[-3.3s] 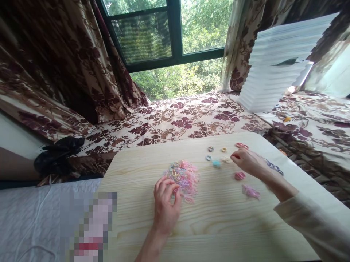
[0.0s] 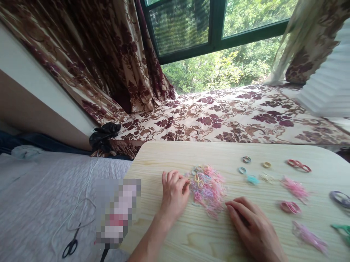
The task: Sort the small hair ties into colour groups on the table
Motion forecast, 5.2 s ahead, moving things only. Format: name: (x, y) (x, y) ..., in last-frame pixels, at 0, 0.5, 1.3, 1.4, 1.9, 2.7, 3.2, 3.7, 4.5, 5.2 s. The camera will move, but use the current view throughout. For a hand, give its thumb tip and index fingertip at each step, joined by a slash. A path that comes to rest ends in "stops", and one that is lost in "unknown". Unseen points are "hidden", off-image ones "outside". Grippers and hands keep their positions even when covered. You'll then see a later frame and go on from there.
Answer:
yellow hair tie: (190, 183) (190, 184) (215, 205) (219, 210) (228, 214) (271, 163) (269, 164) stops
left hand: (185, 183)/(190, 184) (184, 186)/(190, 187) (207, 203)/(213, 209) (209, 204)/(216, 210) (206, 202)/(213, 205) (185, 190)/(191, 187) (185, 190)/(191, 188) (185, 190)/(191, 188) (194, 195)/(197, 197) (201, 204)/(206, 205)
right hand: (229, 207)/(224, 205) (228, 207)/(224, 205) (225, 209)/(219, 204) (223, 209)/(216, 204) (232, 209)/(228, 215) (268, 150)/(275, 159) (274, 163)/(279, 165) (226, 206)/(222, 212) (223, 211)/(218, 211) (219, 213)/(217, 214)

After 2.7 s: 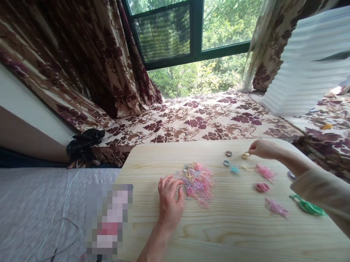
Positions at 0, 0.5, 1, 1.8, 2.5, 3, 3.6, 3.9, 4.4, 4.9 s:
left hand: (179, 187)/(184, 183) (178, 187)/(184, 184) (178, 187)/(183, 184) (186, 190)/(189, 191) (193, 197)/(198, 197) (191, 195)/(195, 195) stops
right hand: (244, 144)/(250, 151) (249, 154)/(253, 156) (215, 194)/(212, 201) (213, 200)/(209, 200) (209, 202)/(208, 203) (214, 197)/(211, 191) (214, 197)/(210, 194) (215, 198)/(210, 194) (214, 198)/(210, 197) (217, 196)/(213, 196)

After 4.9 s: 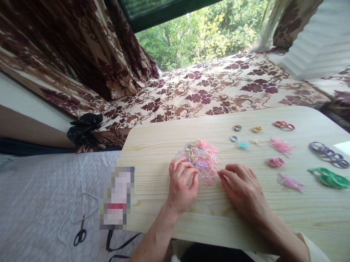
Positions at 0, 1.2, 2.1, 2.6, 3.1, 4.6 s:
thin pink hair tie: (217, 172) (267, 136) hidden hidden hidden hidden
right hand: (223, 173)/(219, 174) (270, 132)/(266, 136) (238, 179)/(234, 182) (222, 181)/(218, 182) (220, 182)/(215, 181) (225, 181)/(222, 182)

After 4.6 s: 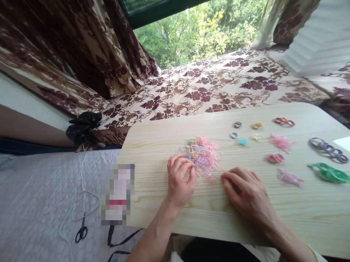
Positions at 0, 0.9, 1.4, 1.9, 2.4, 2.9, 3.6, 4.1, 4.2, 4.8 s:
thin lilac hair tie: hidden (211, 175) (215, 175) (227, 176) (283, 183) (300, 177) (300, 180) (301, 182) (302, 184) (308, 184)
right hand: (225, 177)/(222, 178) (216, 176)/(214, 175) (218, 175)/(216, 176) (227, 173)/(224, 181) (285, 181)/(278, 184) (305, 175)/(300, 179) (268, 160)/(268, 168) (312, 180)/(307, 187) (309, 180)/(302, 181) (318, 181)/(309, 185)

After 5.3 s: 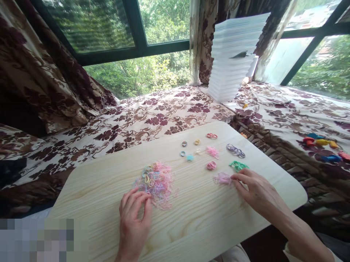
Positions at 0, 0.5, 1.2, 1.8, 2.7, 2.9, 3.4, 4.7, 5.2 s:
left hand: (148, 198)/(151, 197) (147, 198)/(151, 197) (143, 195)/(146, 192) (135, 191)/(139, 187) (131, 191)/(136, 187) (128, 194)/(134, 188) (129, 196)/(131, 189) stops
right hand: (235, 178)/(231, 179) (226, 178)/(217, 179) (241, 192)/(229, 186) (231, 175)/(218, 172) (195, 199)/(189, 194) (195, 200)/(190, 197) (194, 203)/(190, 200) (179, 198)/(176, 202) (184, 196)/(184, 200)

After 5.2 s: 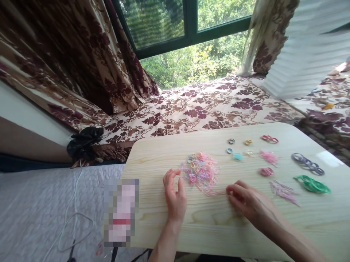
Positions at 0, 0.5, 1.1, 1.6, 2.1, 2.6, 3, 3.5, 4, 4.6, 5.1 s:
thin pink hair tie: (224, 192) (222, 193) (249, 189) (279, 162) hidden hidden hidden hidden hidden hidden hidden
thin pale pink hair tie: hidden hidden hidden hidden hidden (213, 192) (215, 191) (236, 190) (292, 166) hidden hidden
right hand: (231, 193)/(228, 196) (226, 191)/(225, 197) (254, 186)/(251, 193) (284, 160)/(280, 165) (260, 182)/(256, 185) (217, 191)/(215, 195) (218, 190)/(219, 198) (240, 189)/(238, 193) (295, 166)/(289, 165) (300, 172)/(293, 170) (240, 207)/(230, 201)

